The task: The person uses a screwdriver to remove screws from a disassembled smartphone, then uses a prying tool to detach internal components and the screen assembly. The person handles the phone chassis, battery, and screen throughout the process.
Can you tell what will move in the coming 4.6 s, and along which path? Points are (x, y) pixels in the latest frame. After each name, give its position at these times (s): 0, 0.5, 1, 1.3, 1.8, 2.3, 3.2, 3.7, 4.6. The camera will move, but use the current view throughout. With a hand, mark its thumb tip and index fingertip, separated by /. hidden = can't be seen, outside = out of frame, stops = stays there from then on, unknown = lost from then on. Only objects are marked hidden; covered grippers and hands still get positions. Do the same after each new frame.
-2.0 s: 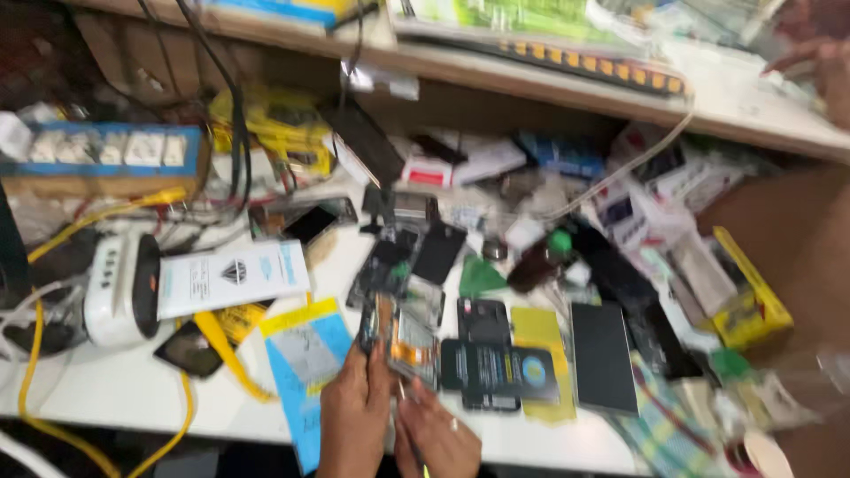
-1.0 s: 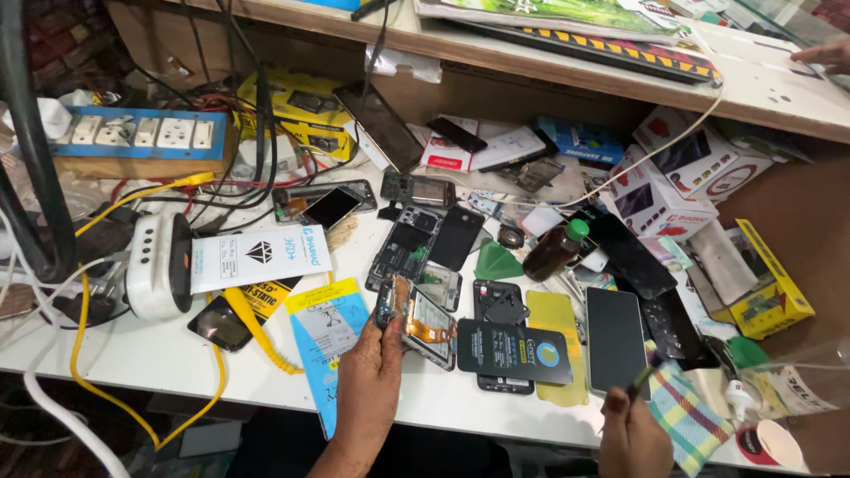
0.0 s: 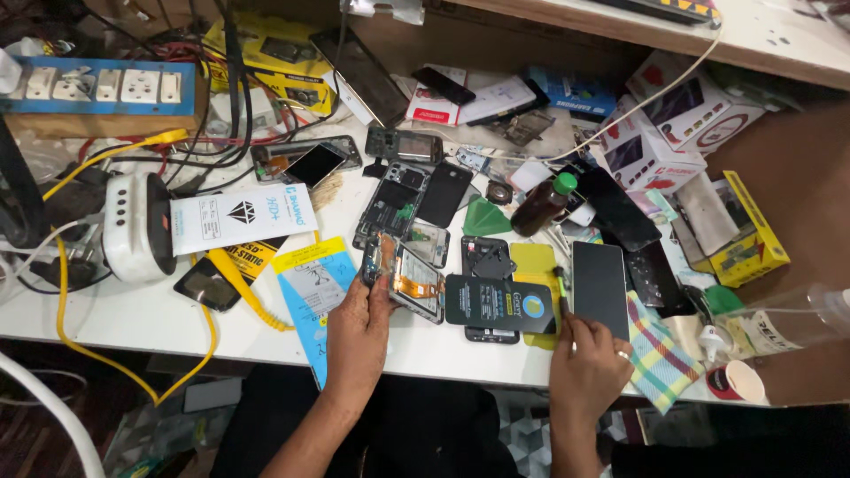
black and lime-green screwdriver: (563, 300) (539, 310) stops
left hand: (385, 283)/(387, 254) (384, 287)/(387, 266) (386, 287)/(393, 280) (399, 296)/(393, 273) (405, 305)/(390, 260) (404, 304)/(394, 271) (403, 303)/(392, 268) stops
right hand: (565, 323)/(570, 314) (538, 319)/(541, 309) (413, 296)/(409, 280) (457, 286)/(455, 273) (432, 278)/(432, 250) (417, 269)/(421, 253) (413, 265)/(419, 247) (419, 269)/(416, 246) (413, 266)/(409, 244)

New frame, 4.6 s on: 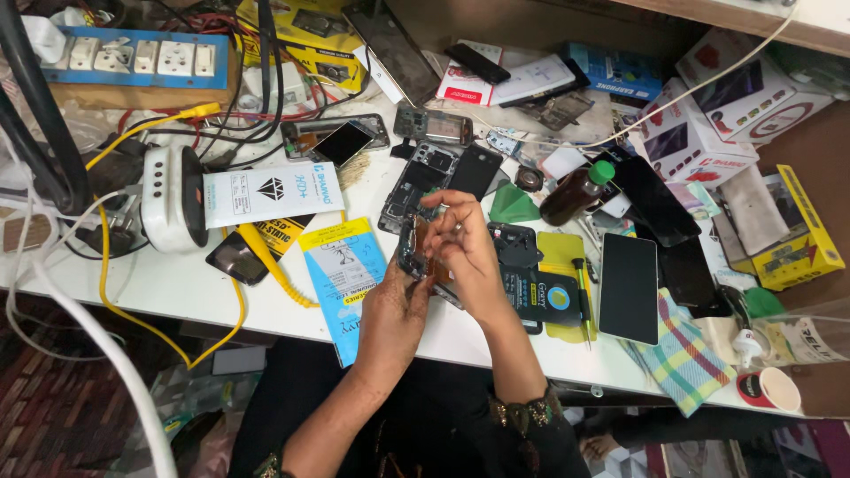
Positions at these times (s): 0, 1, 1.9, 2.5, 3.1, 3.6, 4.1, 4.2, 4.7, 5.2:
black and lime-green screwdriver: (583, 299) (583, 299) (592, 272) (594, 299) (481, 346) (470, 344) (452, 356) stops
left hand: (427, 282)/(416, 242) (431, 281)/(420, 244) (432, 283)/(423, 251) (437, 282)/(424, 244) (417, 268)/(424, 259) (417, 268)/(422, 272) stops
right hand: (443, 244)/(441, 220) (484, 240)/(491, 222) (595, 272)/(602, 266) (629, 284)/(604, 277) (449, 324)/(451, 305) (439, 318)/(444, 301) (432, 314)/(437, 303) stops

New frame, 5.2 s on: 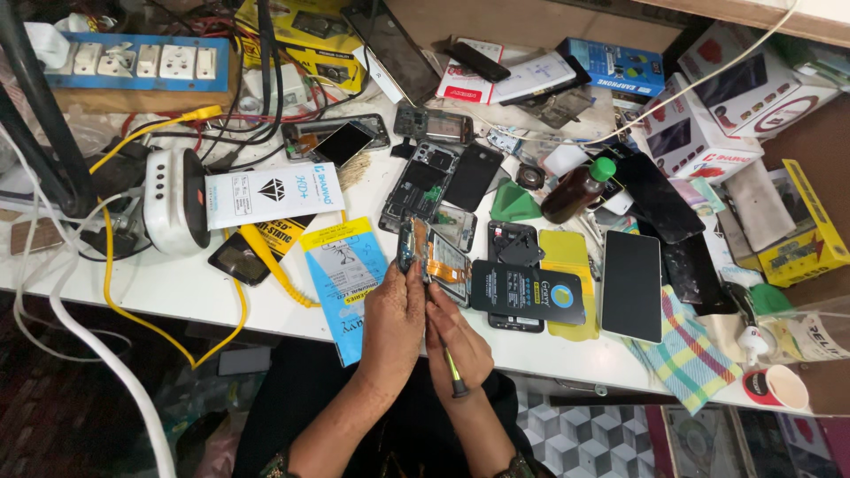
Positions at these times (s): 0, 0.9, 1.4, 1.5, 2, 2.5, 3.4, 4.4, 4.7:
black and lime-green screwdriver: (449, 356) (459, 354) (456, 355) (446, 358) (448, 360) (471, 345) (446, 361) (480, 340) (476, 340)
right hand: (429, 313)/(433, 301) (433, 316)/(438, 303) (431, 312)/(434, 302) (426, 313)/(431, 304) (429, 314)/(434, 307) (441, 312)/(444, 300) (433, 310)/(436, 303) (443, 301)/(448, 288) (434, 300)/(439, 289)

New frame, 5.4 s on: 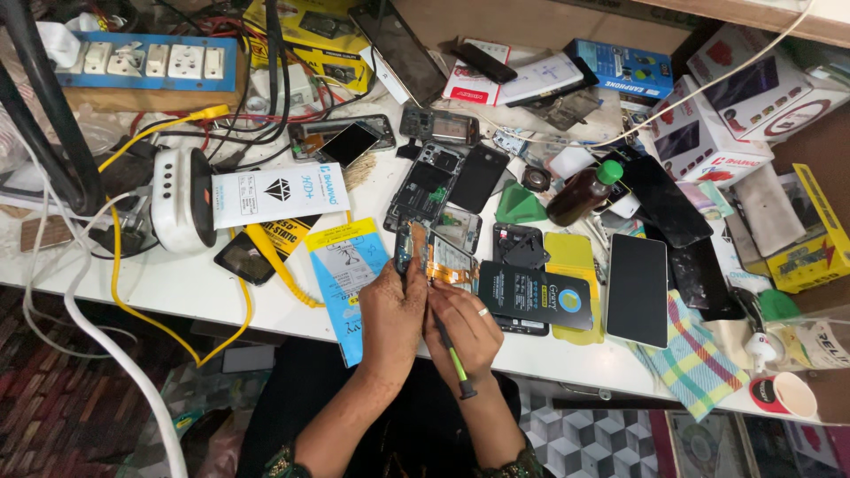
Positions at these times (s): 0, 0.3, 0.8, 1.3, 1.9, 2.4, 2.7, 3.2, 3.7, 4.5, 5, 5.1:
opened smartphone chassis with battery: (436, 260) (435, 259) (435, 259) (435, 259) (433, 259) (433, 257) (434, 257) (435, 258) (436, 260) (431, 260) (366, 227) (345, 224)
black and lime-green screwdriver: (452, 352) (443, 355) (464, 341) (445, 355) (475, 343) (462, 331) (462, 328) (446, 337) (445, 343) (628, 367) (641, 329) (643, 317)
left hand: (421, 266)/(416, 269) (422, 270)/(415, 273) (419, 270)/(417, 270) (420, 271)/(415, 273) (415, 270)/(416, 268) (415, 271)/(416, 265) (416, 271)/(417, 270) (418, 268)/(416, 266) (418, 271)/(416, 267) (410, 264)/(417, 255) (333, 248)/(346, 241) (311, 249)/(326, 244)
right hand: (434, 302)/(433, 292) (432, 306)/(432, 293) (432, 300)/(435, 290) (431, 304)/(432, 292) (435, 299)/(450, 295) (425, 293)/(440, 287) (425, 293)/(439, 286) (427, 295)/(437, 292) (430, 297)/(439, 293) (590, 343)/(603, 345) (599, 330)/(611, 333) (611, 320)/(623, 320)

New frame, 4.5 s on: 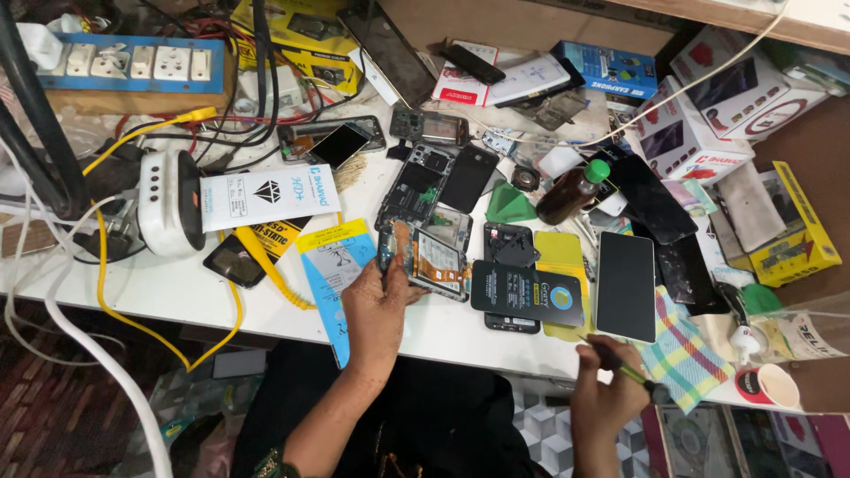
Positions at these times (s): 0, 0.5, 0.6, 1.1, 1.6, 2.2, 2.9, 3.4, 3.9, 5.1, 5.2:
opened smartphone chassis with battery: (424, 260) (358, 228) (337, 225) (376, 263) (391, 272) (431, 268) (424, 272) (430, 278) (435, 283) (434, 292) (434, 293)
black and lime-green screwdriver: (619, 364) (631, 326) (632, 314) (570, 243) (551, 246) (556, 253) (539, 237) (587, 215) (540, 246) (508, 273) (507, 274)
left hand: (403, 264)/(409, 255) (326, 250)/(339, 242) (303, 251)/(318, 246) (325, 268)/(345, 267) (341, 269)/(363, 272) (390, 268)/(434, 248) (389, 245)/(453, 254) (434, 272)/(456, 263) (446, 286)/(459, 266) (432, 263)/(458, 277) (437, 261)/(456, 276)
right hand: (581, 341)/(594, 342) (590, 327)/(602, 330) (602, 318)/(614, 317) (573, 259)/(584, 253) (551, 262)/(558, 244) (412, 314)/(461, 257) (531, 240)/(531, 229) (593, 236)/(598, 220) (534, 244)/(543, 232) (493, 269)/(504, 265) (491, 270)/(502, 265)

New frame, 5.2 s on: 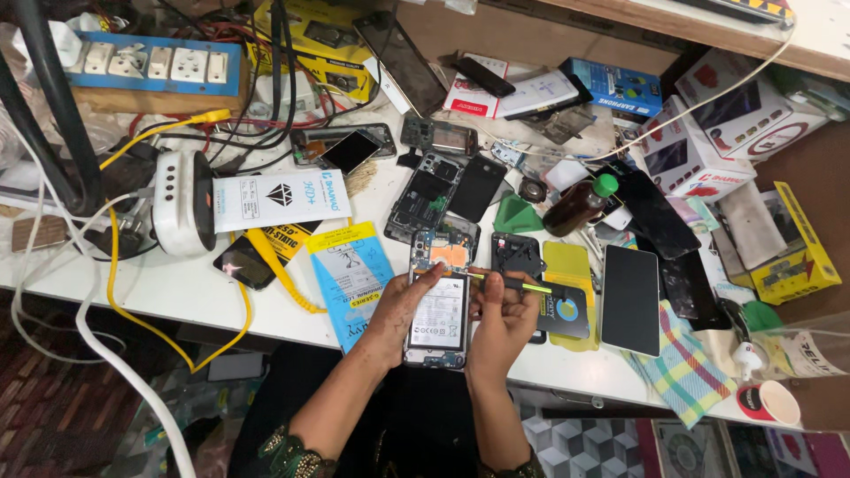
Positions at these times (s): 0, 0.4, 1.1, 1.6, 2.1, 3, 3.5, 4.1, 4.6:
black and lime-green screwdriver: (511, 281) (511, 286) (524, 286) (585, 246) (533, 264) (502, 285) (503, 245) (497, 230) (490, 226)
left hand: (442, 267)/(460, 283) (445, 275)/(454, 282) (443, 275)/(454, 280) (387, 251)/(448, 265) (394, 253)/(451, 262) (397, 249)/(454, 261) (400, 257)/(458, 269) (402, 253)/(461, 266) (402, 251)/(462, 262)
right hand: (495, 278)/(506, 273) (496, 279)/(507, 276) (512, 278)/(516, 279) (575, 262)/(582, 251) (510, 273)/(516, 258) (489, 287)/(492, 275) (490, 260)/(490, 250) (489, 245)/(484, 235) (480, 238)/(475, 231)

